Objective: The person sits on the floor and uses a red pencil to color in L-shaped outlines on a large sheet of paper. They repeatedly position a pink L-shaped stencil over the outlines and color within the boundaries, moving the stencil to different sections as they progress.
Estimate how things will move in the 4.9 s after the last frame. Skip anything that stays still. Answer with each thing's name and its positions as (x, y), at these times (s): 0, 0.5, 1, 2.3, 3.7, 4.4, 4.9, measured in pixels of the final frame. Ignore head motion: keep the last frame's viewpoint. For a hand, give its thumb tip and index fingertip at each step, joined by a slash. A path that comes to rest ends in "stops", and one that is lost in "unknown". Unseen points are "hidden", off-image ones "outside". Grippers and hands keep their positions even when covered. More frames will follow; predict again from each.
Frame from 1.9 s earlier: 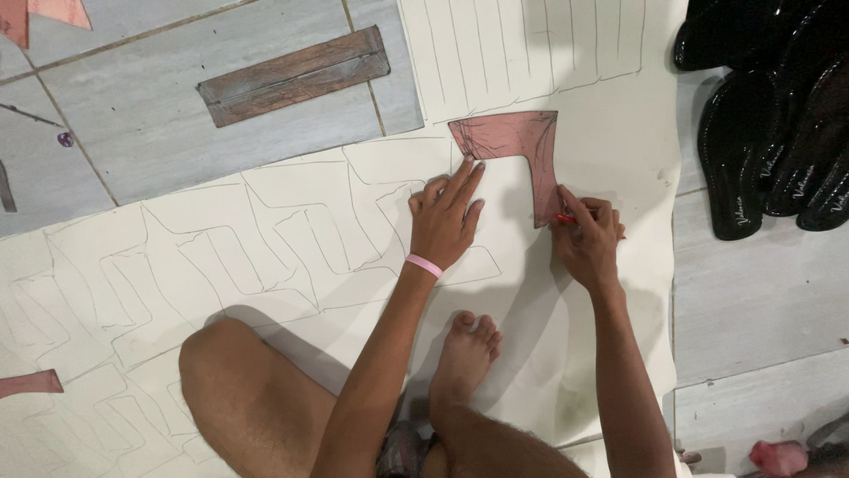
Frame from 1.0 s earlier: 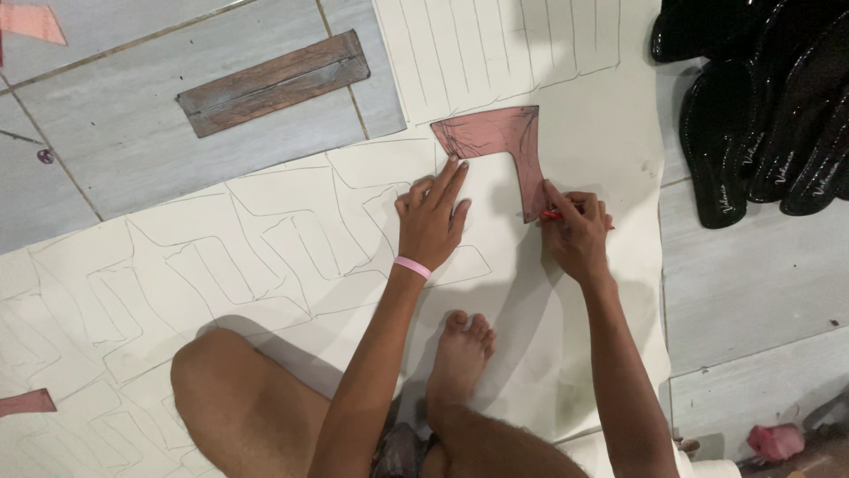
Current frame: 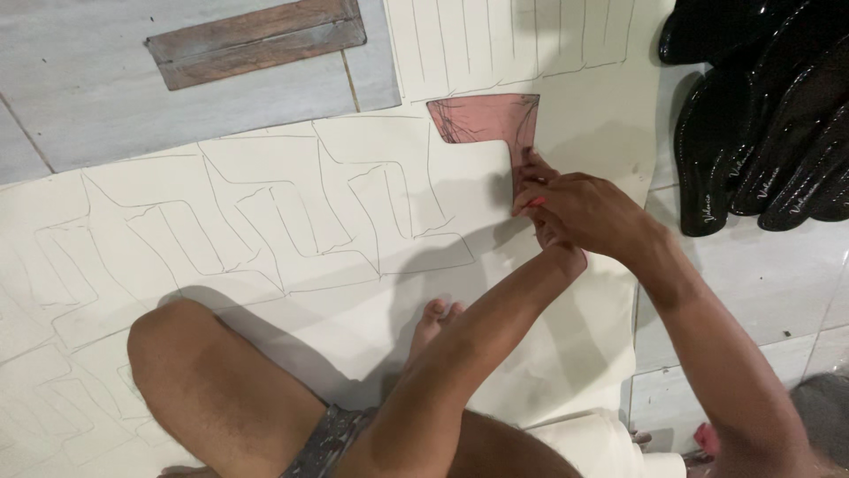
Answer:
pink L-shaped stencil: (516, 125) (515, 124) (464, 106) (515, 120) (490, 231) stops
red pencil: (537, 202) (534, 177) (435, 135) (594, 226) (570, 238) (565, 241) (561, 247)
left hand: (531, 194)/(538, 162) (550, 203)/(548, 180) (535, 186)/(542, 155) (524, 211)/(511, 149) (471, 241)/(460, 195) (476, 241)/(463, 187) (476, 242)/(463, 185)
right hand: (543, 219)/(524, 209) (540, 183)/(522, 167) (445, 131)/(438, 131) (597, 229)/(582, 215) (537, 252)/(565, 225) (533, 251)/(561, 228) (528, 252)/(557, 230)

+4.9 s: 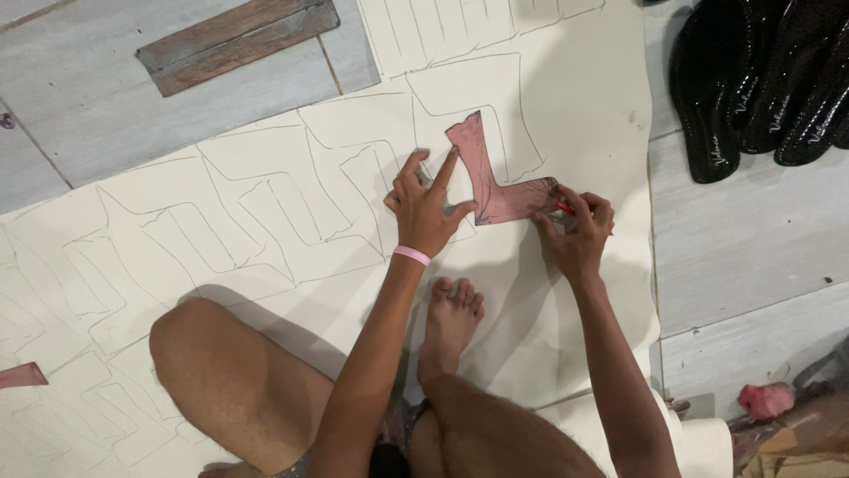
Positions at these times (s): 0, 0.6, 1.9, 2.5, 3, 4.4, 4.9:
pink L-shaped stencil: (490, 194) (489, 194) (481, 173) (490, 178) (510, 195) (496, 196) (497, 196)
red pencil: (566, 208) (565, 209) (495, 220) (465, 129) (477, 123) (584, 238) (549, 228)
left hand: (477, 211)/(457, 154) (477, 210)/(455, 153) (524, 211)/(513, 174) (501, 202)/(497, 167) (496, 179)/(476, 149) (477, 203)/(496, 205) (476, 207)/(494, 205)
right hand: (534, 218)/(561, 191) (532, 219)/(559, 191) (501, 229)/(482, 223) (490, 136)/(485, 140) (481, 130)/(467, 125) (585, 239)/(570, 223) (557, 236)/(531, 220)

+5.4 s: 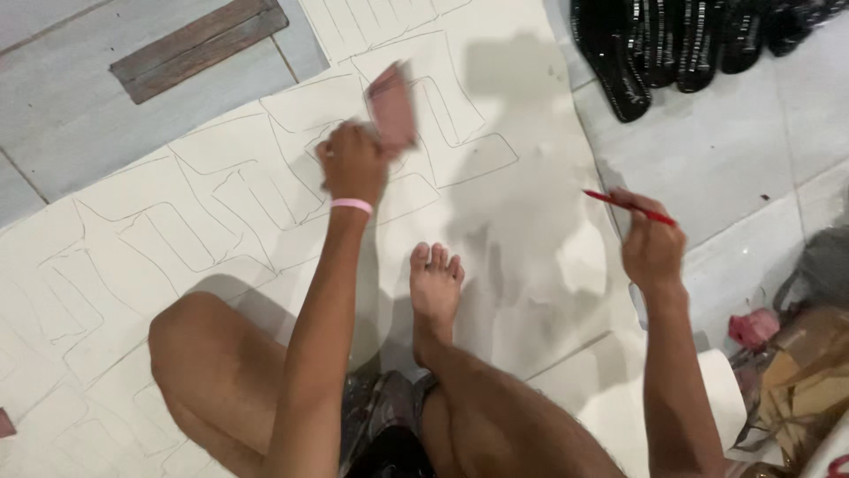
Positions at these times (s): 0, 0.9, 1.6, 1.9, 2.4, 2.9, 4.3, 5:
pink L-shaped stencil: (394, 113) (492, 57) (505, 34) (505, 34) (506, 32) (506, 31) (503, 37) (508, 29)
red pencil: (629, 206) (532, 123) (560, 102) (563, 104) (563, 102) (560, 100) (560, 97) (549, 69)
left hand: (398, 150)/(368, 137) (476, 106)/(448, 56) (469, 90)/(451, 56) (469, 91)/(454, 57) (470, 90)/(454, 55) (470, 88)/(454, 53) (514, 75)/(478, 48) (539, 85)/(535, 58)
right hand: (642, 210)/(622, 197) (497, 160)/(525, 114) (543, 108)/(560, 87) (546, 107)/(562, 87) (546, 105)/(561, 85) (545, 106)/(554, 90) (544, 104)/(555, 85) (554, 77)/(546, 80)

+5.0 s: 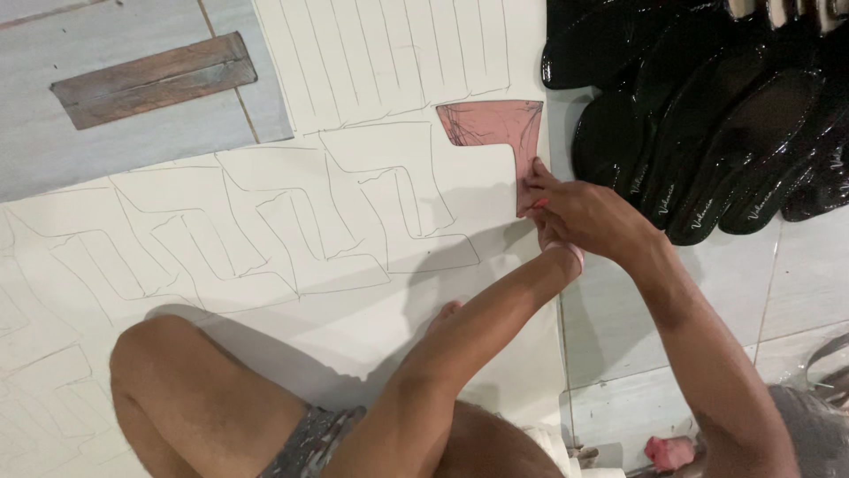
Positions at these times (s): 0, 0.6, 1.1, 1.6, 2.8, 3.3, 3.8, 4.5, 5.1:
pink L-shaped stencil: (517, 130) (490, 120) (464, 128) (509, 121) (516, 133) (483, 230) (487, 231) (490, 231) (467, 230)
red pencil: (539, 204) (494, 152) (455, 97) (583, 101) (596, 225) (557, 260) (552, 256) (556, 260) (549, 249)
left hand: (532, 201)/(538, 168) (557, 199)/(554, 187) (539, 188)/(545, 137) (526, 174)/(532, 145) (517, 191)/(528, 156) (473, 210)/(458, 191) (468, 238)/(466, 184) (472, 237)/(475, 159) (426, 177)/(417, 173)
right hand: (540, 217)/(533, 212) (511, 155)/(498, 146) (474, 119)/(445, 96) (587, 102)/(578, 100) (600, 225)/(591, 214) (547, 261)/(554, 254) (527, 262)/(548, 244) (529, 266)/(551, 251) (526, 256)/(544, 240)

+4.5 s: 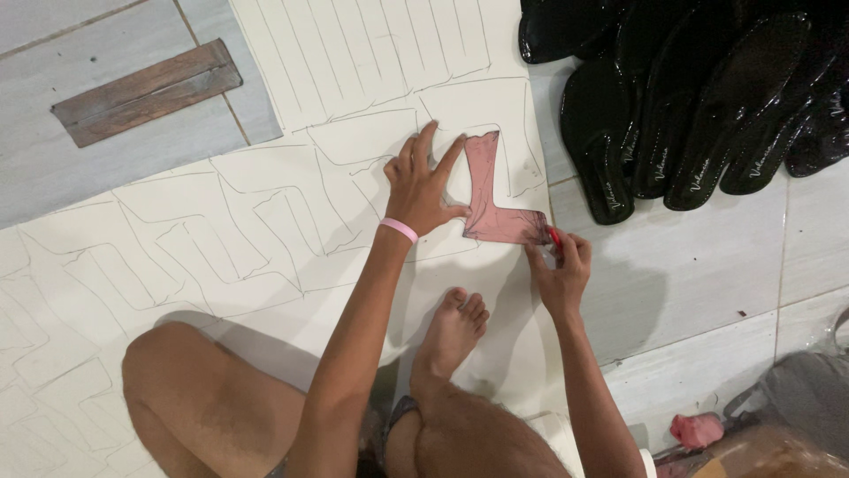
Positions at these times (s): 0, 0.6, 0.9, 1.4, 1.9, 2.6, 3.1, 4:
pink L-shaped stencil: (486, 214) (462, 214) (474, 225) (481, 216) (471, 216) (489, 213) stops
red pencil: (556, 238) (548, 227) (553, 225) (554, 239) (557, 235) (575, 229) (568, 235) (558, 246)
left hand: (468, 221)/(463, 141) (415, 164)/(407, 161) (422, 182)/(414, 182) (468, 165)/(459, 131) (443, 168)/(437, 148) (469, 186)/(452, 146) (476, 179)/(463, 140) (477, 178)/(469, 138)
right hand: (529, 247)/(550, 229) (526, 236)/(542, 219) (530, 233)/(547, 214) (526, 248)/(550, 235) (531, 241)/(552, 229) (548, 234)/(571, 224) (542, 241)/(562, 233) (535, 247)/(554, 239)

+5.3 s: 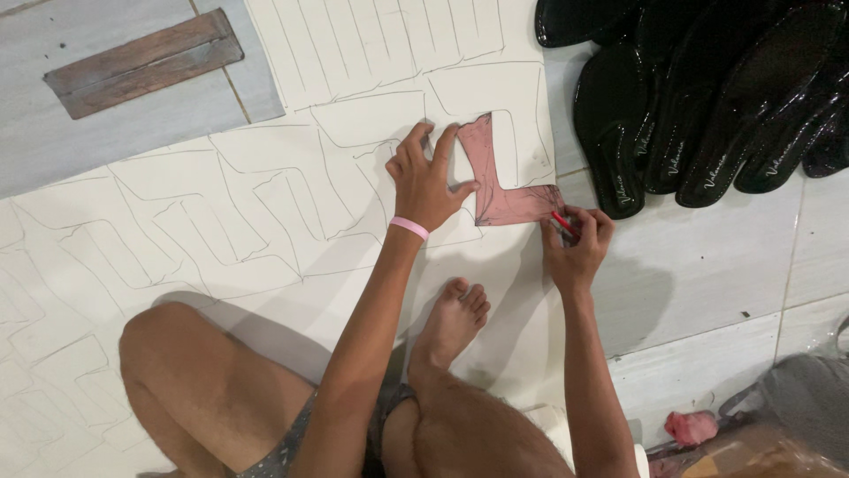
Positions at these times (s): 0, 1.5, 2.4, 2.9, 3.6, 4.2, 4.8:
pink L-shaped stencil: (492, 197) (486, 204) (409, 210) (371, 218) (234, 267) (224, 272) (223, 269)
red pencil: (564, 222) (562, 229) (489, 223) (449, 240) (312, 276) (298, 277) (299, 276)
left hand: (477, 190)/(455, 129) (383, 288)/(374, 279) (362, 260)/(353, 253) (307, 253)/(292, 242) (205, 281)/(162, 229) (209, 285)/(174, 226) (209, 284)/(176, 224)
right hand: (546, 221)/(569, 211) (544, 231)/(547, 224) (475, 226)/(486, 218) (434, 249)/(442, 234) (297, 289)/(301, 260) (295, 296)/(285, 269) (296, 292)/(284, 265)

